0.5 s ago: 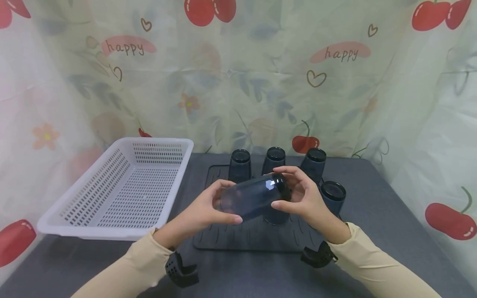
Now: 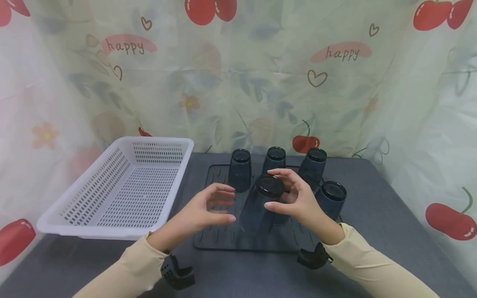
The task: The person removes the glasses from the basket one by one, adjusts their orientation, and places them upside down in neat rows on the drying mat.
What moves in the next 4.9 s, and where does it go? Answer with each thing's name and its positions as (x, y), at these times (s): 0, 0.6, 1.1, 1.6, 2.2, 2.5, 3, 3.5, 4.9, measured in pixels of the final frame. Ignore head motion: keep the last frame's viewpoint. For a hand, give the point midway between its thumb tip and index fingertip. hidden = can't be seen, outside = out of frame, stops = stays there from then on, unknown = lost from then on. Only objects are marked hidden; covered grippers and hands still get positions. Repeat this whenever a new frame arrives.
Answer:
dark blue translucent drinking glass: (261, 205) (257, 202) (253, 199) (246, 200) (237, 202) (234, 203) (234, 203) hidden (233, 204)
left hand: (235, 201) (232, 219) (241, 239) (246, 249) stops
right hand: (267, 186) (262, 182) (256, 181) (247, 183) (237, 185) (235, 185) (234, 187) unknown

